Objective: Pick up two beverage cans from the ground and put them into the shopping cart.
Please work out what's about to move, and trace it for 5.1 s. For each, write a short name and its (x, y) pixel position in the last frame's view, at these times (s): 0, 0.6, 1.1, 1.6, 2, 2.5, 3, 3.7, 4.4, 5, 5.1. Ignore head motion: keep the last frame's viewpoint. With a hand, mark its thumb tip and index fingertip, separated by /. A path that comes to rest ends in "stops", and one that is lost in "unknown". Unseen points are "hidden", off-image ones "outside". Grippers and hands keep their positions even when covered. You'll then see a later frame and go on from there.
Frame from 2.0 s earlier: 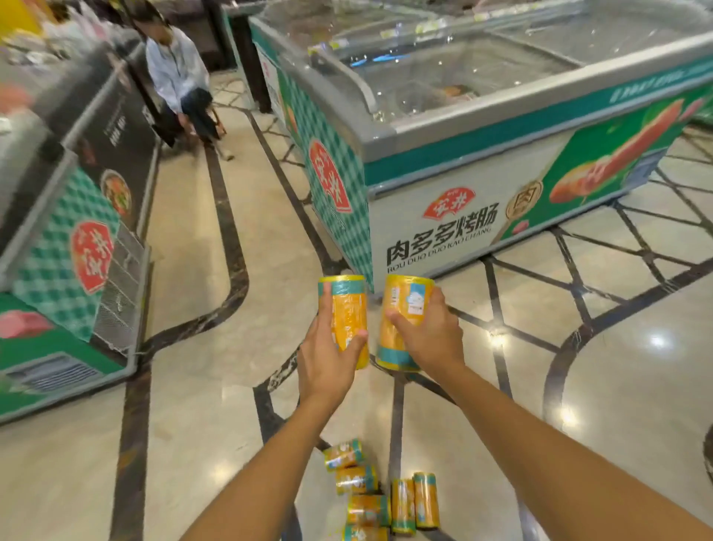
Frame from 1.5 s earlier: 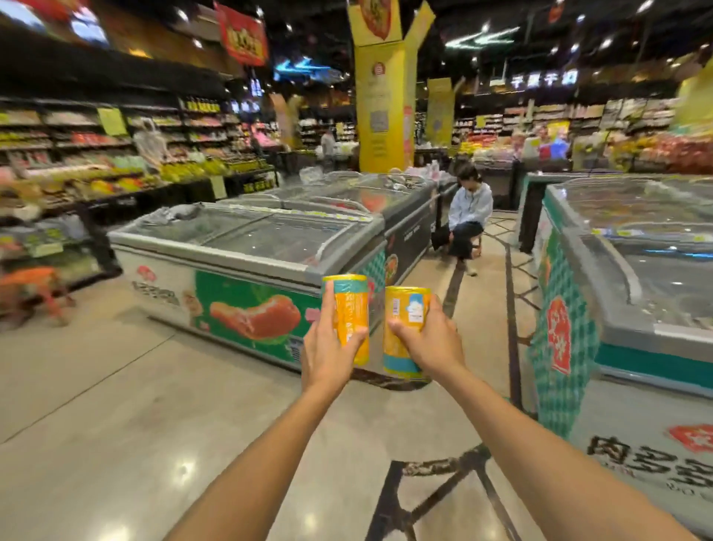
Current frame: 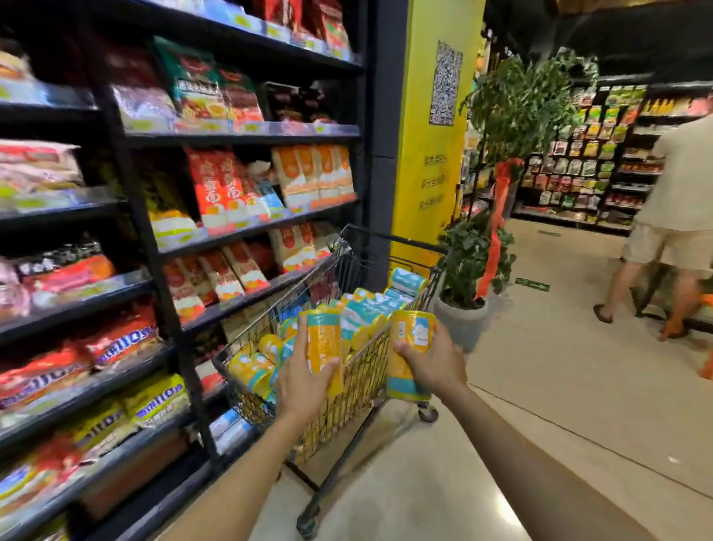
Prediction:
orange and teal can: (323, 350) (257, 312) (255, 332) (260, 344) (260, 344) (259, 346) hidden hidden hidden hidden hidden
orange and teal can: (410, 355) (305, 301) (280, 317) (278, 327) (278, 328) (280, 330) hidden hidden hidden hidden hidden
left hand: (333, 351)/(294, 311) (268, 309)/(232, 295) (262, 326)/(229, 323) (266, 337)/(237, 339) (267, 337)/(237, 338) (256, 337)/(234, 338) (217, 337)/(179, 333) outside unknown
right hand: (391, 332)/(415, 321) (290, 291)/(307, 281) (268, 311)/(279, 303) (266, 321)/(280, 315) (266, 324)/(280, 318) (262, 321)/(269, 310) (235, 328)/(210, 314) outside unknown

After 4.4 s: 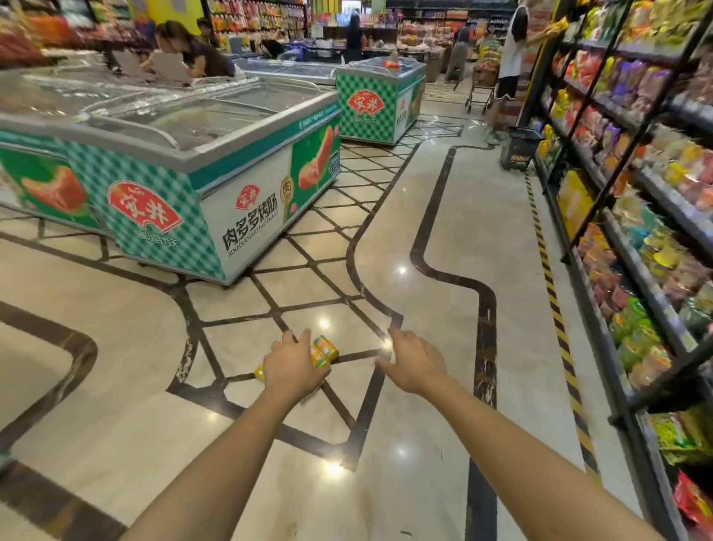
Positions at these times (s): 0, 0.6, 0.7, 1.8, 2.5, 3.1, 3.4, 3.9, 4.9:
orange and teal can: (320, 355) (320, 355) (320, 355) (320, 355) (312, 347) (265, 227) (229, 146) (198, 83) (427, 283)
orange and teal can: (326, 347) (326, 347) (326, 347) (326, 347) (324, 334) (280, 220) (252, 141) (223, 82) (329, 249)
left hand: (333, 357)/(307, 321) (327, 263)/(304, 249) (322, 254)/(300, 242) (311, 325)/(295, 324) (315, 342)/(298, 343) (268, 226)/(248, 220) (228, 145)/(204, 129) (195, 77)/(162, 51) (403, 262)/(471, 264)
right hand: (375, 351)/(389, 325) (341, 251)/(347, 242) (334, 244)/(340, 236) (317, 316)/(319, 310) (318, 332)/(323, 326) (274, 220)/(279, 212) (243, 138)/(246, 127) (214, 75)/(205, 58) (351, 224)/(259, 202)

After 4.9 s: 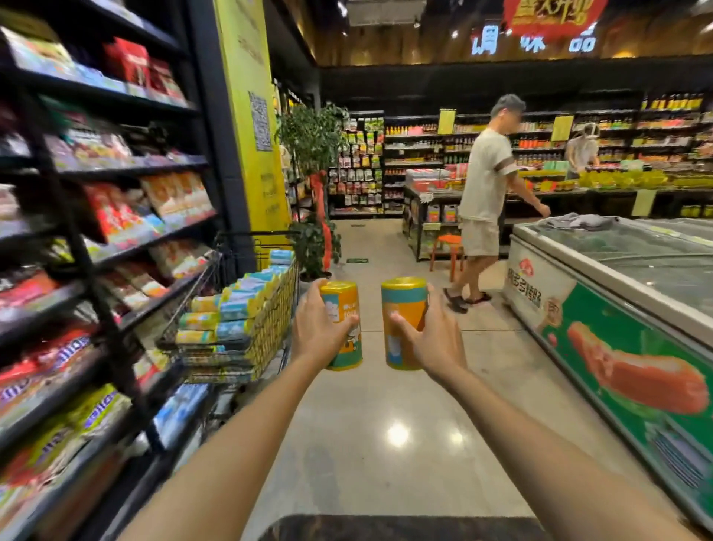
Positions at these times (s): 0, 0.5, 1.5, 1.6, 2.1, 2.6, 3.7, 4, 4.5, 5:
orange and teal can: (341, 325) (290, 286) (269, 237) (267, 239) (251, 247) (243, 268) (251, 265) (251, 265) hidden hidden
orange and teal can: (404, 323) (330, 284) (290, 234) (285, 236) (261, 239) (254, 262) (257, 259) (257, 259) hidden hidden
left hand: (355, 312)/(326, 280) (301, 273)/(277, 256) (273, 232)/(258, 225) (269, 234)/(254, 229) (249, 244)/(234, 244) (240, 264)/(226, 272) (243, 259)/(226, 263) (236, 255)/(219, 252) (274, 270)/(269, 268) (366, 314)/(389, 315)
right hand: (392, 309)/(429, 277) (322, 269)/(340, 254) (284, 229)/(292, 219) (279, 231)/(286, 222) (254, 237)/(253, 230) (246, 261)/(248, 259) (244, 253)/(237, 253) (234, 250)/(219, 245) (255, 268)/(232, 264) (324, 311)/(303, 317)

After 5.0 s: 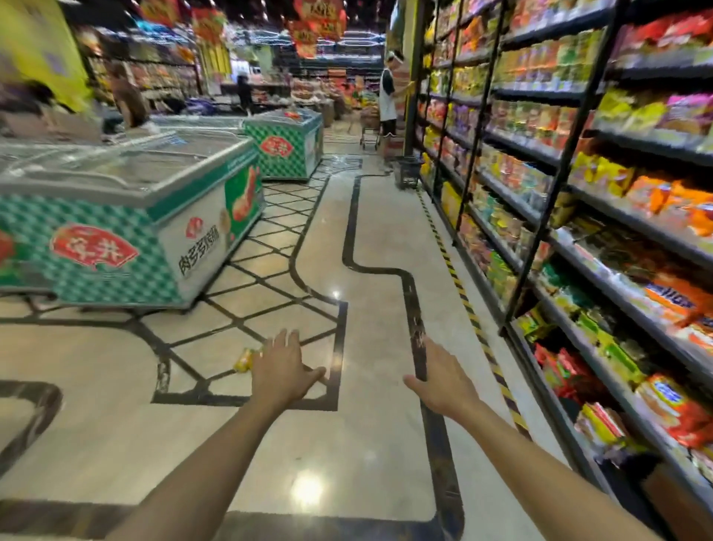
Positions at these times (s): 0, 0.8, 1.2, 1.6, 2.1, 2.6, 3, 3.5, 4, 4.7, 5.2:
orange and teal can: (258, 358) (258, 358) (258, 358) (258, 358) (258, 358) (258, 358) (258, 358) (258, 358) (260, 363) (230, 330) (209, 256)
orange and teal can: (244, 360) (244, 360) (244, 360) (244, 360) (244, 360) (244, 360) (244, 360) (244, 360) (244, 363) (211, 327) (160, 247)
left hand: (327, 362)/(296, 325) (298, 264)/(269, 251) (279, 239)/(254, 235) (266, 228)/(241, 231) (241, 242)/(225, 255) (227, 265)/(226, 282) (228, 302)/(236, 316) (248, 349)/(257, 362) (251, 363)/(262, 369) (217, 331)/(230, 340) (190, 252)/(208, 265)
right hand: (401, 370)/(426, 333) (323, 252)/(325, 233) (298, 222)/(297, 209) (280, 210)/(273, 201) (242, 226)/(229, 224) (213, 255)/(198, 258) (211, 299)/(197, 306) (233, 350)/(222, 357) (249, 360)/(240, 367) (214, 327)/(203, 334) (167, 245)/(148, 256)

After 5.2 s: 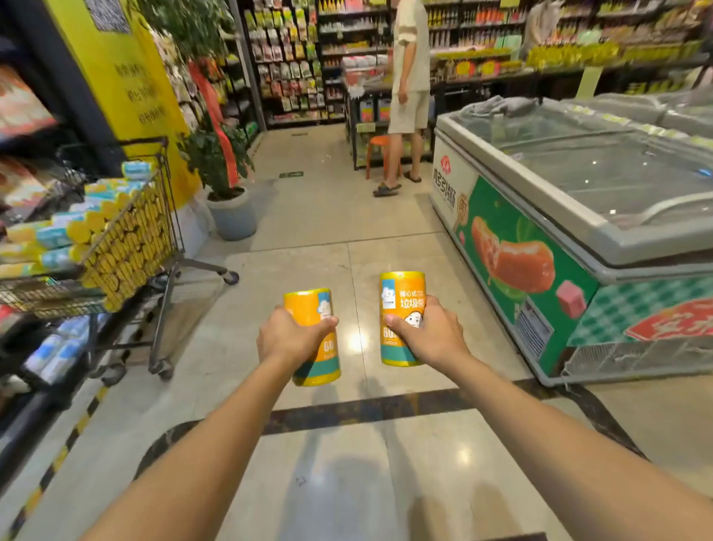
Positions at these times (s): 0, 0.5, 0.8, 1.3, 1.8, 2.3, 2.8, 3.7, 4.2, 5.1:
orange and teal can: (312, 337) (261, 196) (222, 165) (159, 156) (106, 148) (61, 159) (59, 186) (78, 199) (79, 193) hidden
orange and teal can: (402, 318) (335, 179) (284, 153) (200, 143) (141, 138) (92, 148) (76, 177) (87, 188) (91, 185) hidden
left hand: (333, 312)/(301, 317) (274, 170)/(243, 183) (232, 142)/(209, 158) (162, 140)/(153, 150) (108, 136)/(99, 149) (59, 150)/(52, 162) (56, 181)/(53, 194) (74, 192)/(65, 210) (57, 184)/(29, 188) (118, 217)/(110, 219)
right hand: (384, 314)/(409, 306) (316, 171)/(336, 165) (268, 149)/(284, 143) (186, 139)/(194, 136) (128, 139)/(136, 136) (80, 149)/(91, 149) (67, 178)/(79, 179) (79, 190)/(88, 190) (62, 179)/(48, 175) (91, 207)/(56, 214)

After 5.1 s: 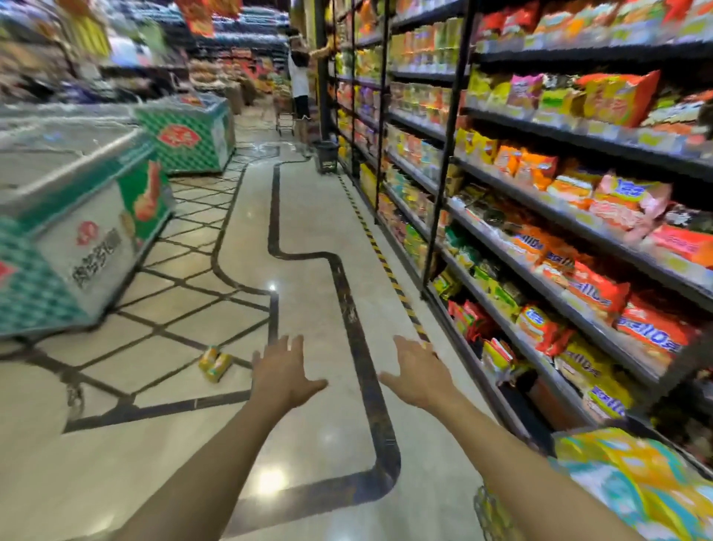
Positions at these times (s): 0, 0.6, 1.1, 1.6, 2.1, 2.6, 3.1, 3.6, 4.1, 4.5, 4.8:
orange and teal can: (208, 359) (208, 359) (208, 359) (208, 359) (208, 359) (208, 359) (206, 359) (210, 306) (224, 182) (230, 125) (238, 120)
orange and teal can: (219, 366) (219, 366) (219, 366) (219, 366) (219, 366) (219, 366) (215, 367) (225, 305) (239, 184) (241, 123) (230, 125)
left hand: (322, 373)/(292, 328) (231, 307)/(203, 286) (211, 266)/(185, 253) (166, 263)/(146, 254) (180, 272)/(168, 265) (203, 331)/(197, 323) (209, 359)/(201, 350) (214, 304)/(209, 294) (225, 185)/(219, 173) (231, 128)/(226, 112) (233, 122)/(237, 105)
right hand: (365, 365)/(384, 330) (272, 293)/(281, 273) (234, 263)/(240, 252) (186, 260)/(199, 254) (200, 268)/(213, 269) (212, 332)/(228, 334) (213, 362)/(228, 363) (225, 300)/(236, 301) (238, 180)/(252, 178) (239, 114)/(255, 113) (227, 116)/(239, 114)

